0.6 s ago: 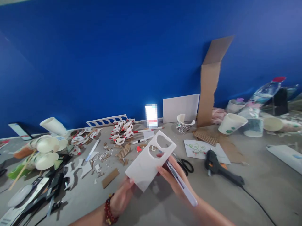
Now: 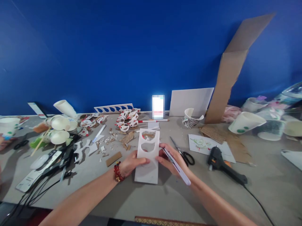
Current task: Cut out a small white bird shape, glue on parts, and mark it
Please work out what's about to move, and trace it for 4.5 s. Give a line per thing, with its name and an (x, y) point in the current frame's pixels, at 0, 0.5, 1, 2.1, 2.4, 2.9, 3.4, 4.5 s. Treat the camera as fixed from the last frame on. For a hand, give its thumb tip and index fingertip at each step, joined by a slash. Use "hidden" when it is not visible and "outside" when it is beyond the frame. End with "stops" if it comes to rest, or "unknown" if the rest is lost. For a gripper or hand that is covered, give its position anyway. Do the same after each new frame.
white foam board with two cutouts: (148, 156) (147, 150) stops
craft knife with long lavender handle: (176, 164) (182, 156) (177, 168) (176, 167) (175, 166) stops
left hand: (150, 160)/(152, 154) (150, 151)/(148, 149) (150, 151)/(150, 152) stops
right hand: (156, 158)/(157, 149) (171, 143)/(164, 140) (162, 156)/(159, 151) (162, 157)/(158, 151) (163, 156)/(158, 150) (162, 156)/(158, 150) (162, 157)/(157, 150) (160, 154)/(155, 150)

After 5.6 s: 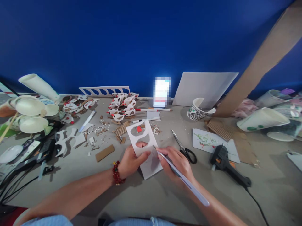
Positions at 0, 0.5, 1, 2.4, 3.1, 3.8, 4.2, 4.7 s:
craft knife with long lavender handle: (181, 175) (181, 174) (181, 175) (183, 177) (182, 177) (181, 178) (185, 182) (185, 169)
right hand: (163, 157)/(157, 152) (163, 157)/(157, 152) (162, 157)/(157, 152) (162, 158)/(157, 155) (163, 159)/(158, 155) (162, 159)/(157, 155) (165, 162)/(160, 157) (163, 153)/(160, 146)

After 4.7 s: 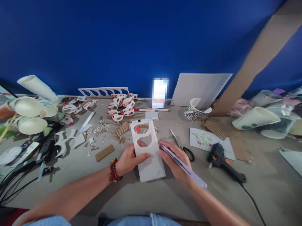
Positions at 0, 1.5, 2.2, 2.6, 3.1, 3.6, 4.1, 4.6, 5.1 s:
white foam board with two cutouts: (148, 151) (158, 160) (156, 161) stops
craft knife with long lavender handle: (183, 166) (183, 173) (184, 172) (182, 171) (182, 171) (185, 172) (183, 172) (183, 171) (185, 173)
left hand: (150, 154)/(145, 151) (150, 158)/(149, 156) (149, 160)/(148, 156) (148, 160)/(149, 156) stops
right hand: (161, 151)/(159, 144) (163, 160)/(157, 156) (162, 160)/(158, 157) (162, 160)/(156, 158) (163, 161)/(155, 157) (165, 161)/(158, 157) (163, 161)/(156, 158) stops

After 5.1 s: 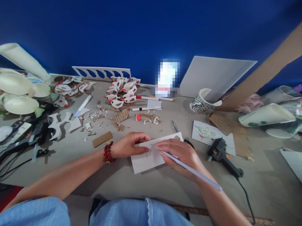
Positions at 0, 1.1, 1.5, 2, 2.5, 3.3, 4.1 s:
craft knife with long lavender handle: (187, 167) (186, 166) (186, 166) (188, 167) (189, 168) (195, 171) (191, 168)
right hand: (164, 153)/(156, 150) (163, 153)/(156, 150) (164, 153)/(156, 151) (165, 154)/(157, 152) (165, 154)/(158, 152) (169, 155)/(162, 155) (167, 153)/(159, 151)

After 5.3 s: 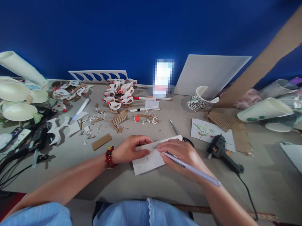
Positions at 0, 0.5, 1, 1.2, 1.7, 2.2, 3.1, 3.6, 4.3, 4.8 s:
white foam board with two cutouts: (158, 155) (159, 156) (158, 154) (158, 154) (161, 150) (162, 139) (159, 139) (157, 141) stops
craft knife with long lavender handle: (187, 166) (191, 169) (187, 167) (186, 168) (192, 175) (200, 171) (196, 169) (188, 169) (187, 167) (187, 165)
left hand: (150, 152)/(153, 147) (150, 153)/(153, 147) (150, 152)/(153, 147) (150, 152)/(153, 147) (153, 150)/(148, 151) (151, 147)/(151, 143) (151, 145)/(147, 143) (152, 146)/(148, 142) (150, 146)/(147, 143) (151, 147)/(149, 145)
right hand: (165, 152)/(158, 153) (166, 155)/(159, 155) (165, 152)/(159, 154) (165, 153)/(158, 153) (165, 152)/(158, 151) (172, 151)/(165, 149) (171, 148)/(166, 146) (167, 151)/(159, 148) (164, 150)/(156, 147) (163, 150)/(156, 148)

